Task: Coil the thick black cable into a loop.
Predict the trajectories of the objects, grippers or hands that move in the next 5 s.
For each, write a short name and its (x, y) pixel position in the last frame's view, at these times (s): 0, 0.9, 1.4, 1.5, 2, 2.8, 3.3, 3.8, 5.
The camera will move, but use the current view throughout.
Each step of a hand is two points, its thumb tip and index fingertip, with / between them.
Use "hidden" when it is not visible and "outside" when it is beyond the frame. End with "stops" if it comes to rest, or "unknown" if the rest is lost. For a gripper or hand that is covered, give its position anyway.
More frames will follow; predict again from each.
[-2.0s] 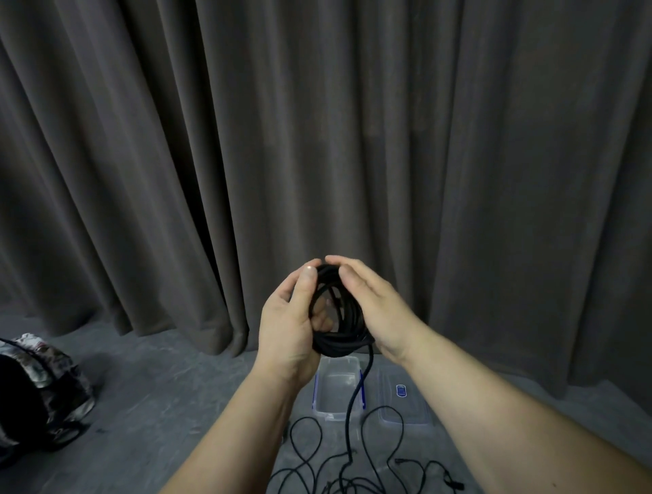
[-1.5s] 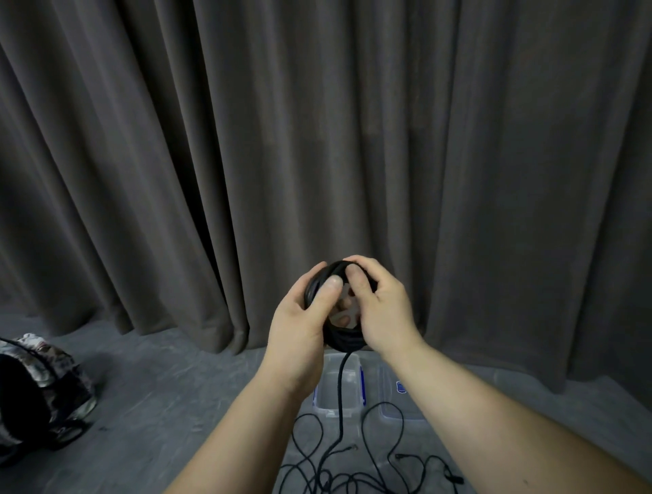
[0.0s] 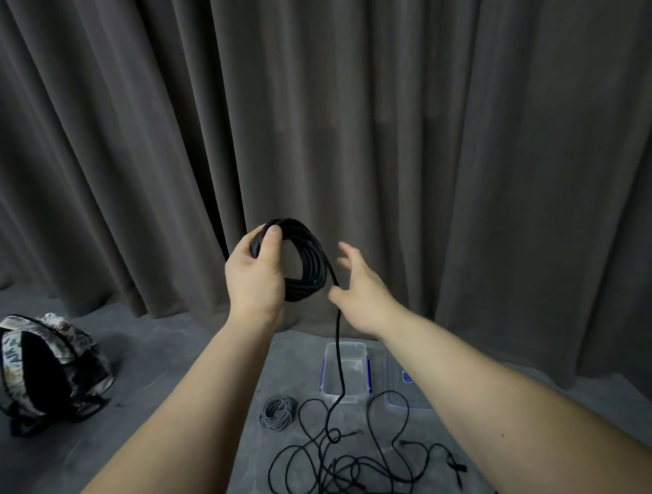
thick black cable: (292, 260) (298, 285) (331, 300) (323, 300) (337, 306) (343, 290) (356, 290) (355, 300) (352, 290)
left hand: (279, 220)/(280, 225) (289, 246)/(284, 246) (334, 270)/(329, 264) (324, 271)/(319, 264) (339, 289)/(340, 269) (345, 273)/(341, 251) (352, 294)/(355, 253) (345, 288)/(354, 264) (337, 254)/(349, 252)
right hand: (330, 285)/(339, 238) (295, 278)/(280, 276) (322, 286)/(336, 278) (336, 291)/(334, 278) (345, 264)/(343, 258) (355, 245)/(337, 251) (365, 243)/(354, 260) (366, 245)/(360, 254) (369, 251)/(356, 250)

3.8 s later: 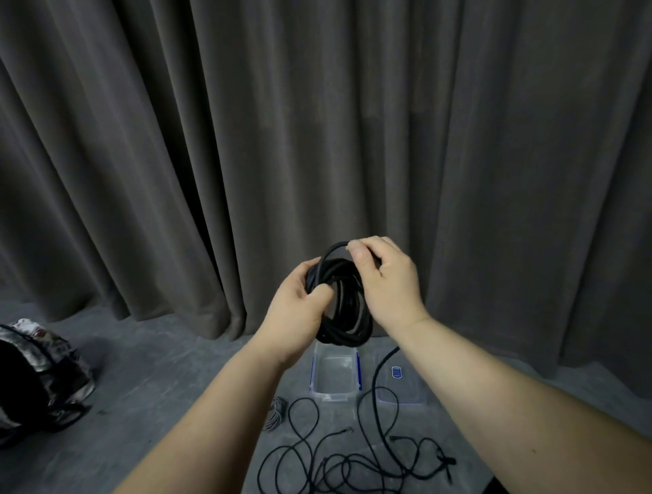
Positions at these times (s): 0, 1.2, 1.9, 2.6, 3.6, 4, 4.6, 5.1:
thick black cable: (341, 300) (338, 291) (345, 294) (338, 308) (263, 268) (284, 278) (319, 303) (320, 304)
left hand: (331, 288)/(340, 263) (322, 254)/(334, 252) (352, 262)/(354, 252) (339, 289)/(333, 262) (234, 239)/(233, 237) (276, 245)/(264, 237) (290, 260)/(302, 256) (308, 267)/(303, 258)
right hand: (352, 243)/(346, 253) (355, 249)/(342, 249) (361, 241)/(356, 272) (357, 233)/(351, 255) (358, 323)/(343, 310) (300, 315)/(279, 320) (303, 281)/(325, 283) (319, 272)/(332, 264)

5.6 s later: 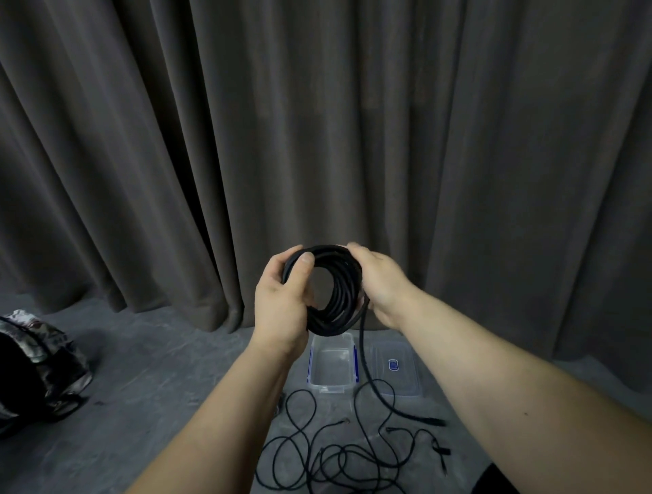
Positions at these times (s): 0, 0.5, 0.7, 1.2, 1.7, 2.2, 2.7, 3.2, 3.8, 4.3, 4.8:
thick black cable: (326, 290) (328, 287) (329, 290) (336, 307) (322, 346) (314, 343) (328, 346) (336, 348) (346, 355) (336, 343) (326, 345)
left hand: (308, 254)/(307, 248) (305, 244)/(309, 248) (312, 247)/(311, 247) (313, 270)/(330, 276) (303, 317)/(313, 334) (290, 319)/(301, 331) (307, 321)/(319, 331) (317, 319)/(331, 329) (330, 321)/(343, 334) (314, 312)/(329, 322) (301, 317)/(312, 329)
right hand: (343, 243)/(323, 250) (339, 246)/(326, 251) (336, 239)/(320, 254) (343, 262)/(345, 290) (329, 314)/(321, 325) (352, 331)/(345, 328) (352, 311)/(352, 307) (351, 314)/(351, 308) (349, 324)/(346, 323) (360, 312)/(361, 325) (361, 312)/(358, 322)

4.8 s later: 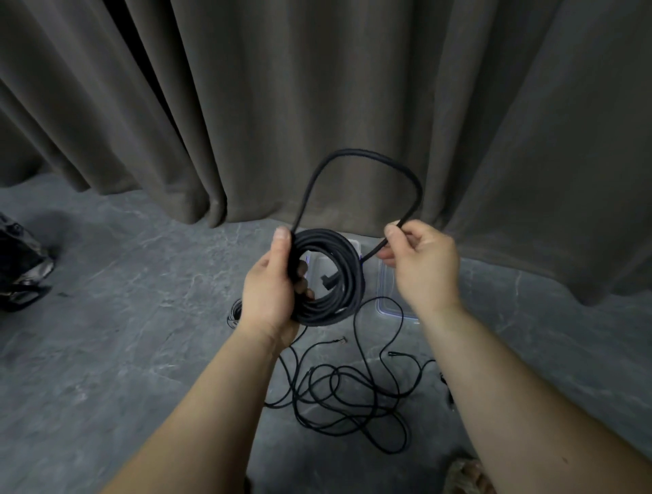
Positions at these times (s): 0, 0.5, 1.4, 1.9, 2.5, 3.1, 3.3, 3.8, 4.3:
thick black cable: (324, 277) (353, 293) (330, 278) (330, 280) (302, 268) (307, 269) (307, 271) (308, 269) (312, 270)
left hand: (281, 227)/(300, 250) (328, 241)/(352, 256) (293, 236)/(309, 252) (309, 237)/(321, 258) (258, 231)/(274, 254) (270, 233)/(285, 255) (274, 235)/(286, 255) (280, 230)/(285, 248) (297, 236)/(291, 242)
right hand: (390, 226)/(384, 243) (385, 233)/(382, 241) (340, 267)/(338, 245) (316, 276)/(318, 257) (385, 217)/(371, 219) (316, 300)/(338, 283) (326, 291)/(321, 277) (335, 269)/(325, 267) (330, 279)/(319, 283)

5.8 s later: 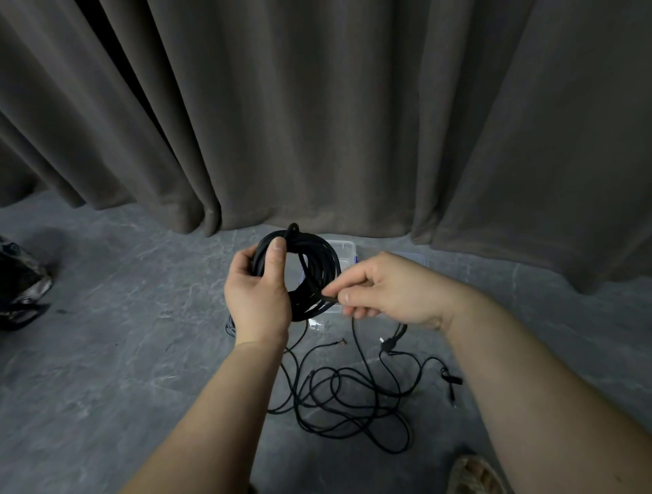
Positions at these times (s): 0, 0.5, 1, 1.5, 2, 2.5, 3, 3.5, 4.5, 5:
thick black cable: (300, 275) (334, 291) (339, 300) (339, 294) (314, 277) (315, 279) (316, 278) (339, 293) (349, 305) (342, 303)
left hand: (275, 236)/(277, 248) (315, 249)/(320, 252) (315, 252)/(338, 249) (327, 258)/(327, 244) (301, 238)/(293, 233) (298, 242)/(295, 235) (295, 241)/(298, 236) (320, 254)/(328, 250) (332, 262)/(340, 242) (320, 259)/(332, 257)
right hand: (335, 299)/(320, 301) (341, 248)/(331, 235) (346, 246)/(342, 245) (344, 240)/(347, 232) (341, 293)/(325, 281) (332, 289)/(321, 283) (332, 259)/(350, 282) (354, 253)/(334, 238) (349, 275)/(325, 254) (340, 272)/(323, 247)

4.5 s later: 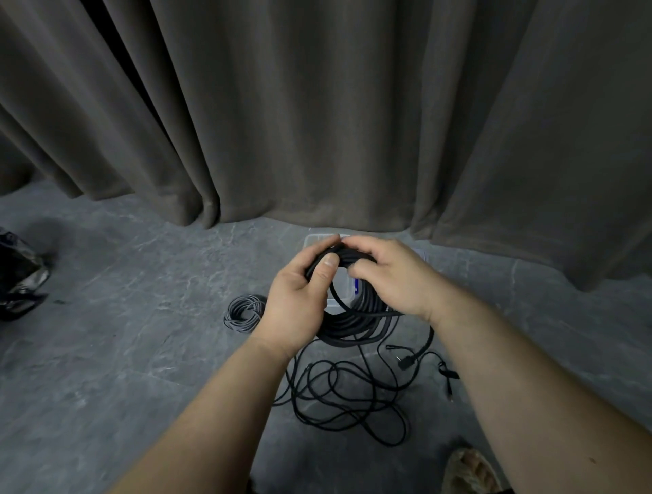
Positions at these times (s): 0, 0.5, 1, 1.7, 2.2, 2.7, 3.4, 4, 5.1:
thick black cable: (348, 297) (342, 296) (307, 275) (302, 273) (321, 272) (336, 271) (330, 299) (325, 284) (335, 290)
left hand: (332, 254)/(340, 234) (319, 250)/(332, 249) (283, 242)/(285, 235) (273, 232)/(273, 228) (289, 241)/(295, 239) (329, 264)/(321, 246) (319, 253)/(322, 272) (304, 243)/(310, 264) (322, 258)/(320, 260)
right hand: (349, 268)/(324, 245) (340, 264)/(323, 239) (311, 274)/(314, 282) (334, 252)/(347, 270) (356, 232)/(351, 239) (369, 216)/(361, 232) (332, 236)/(334, 230) (380, 232)/(377, 222) (350, 232)/(325, 238)

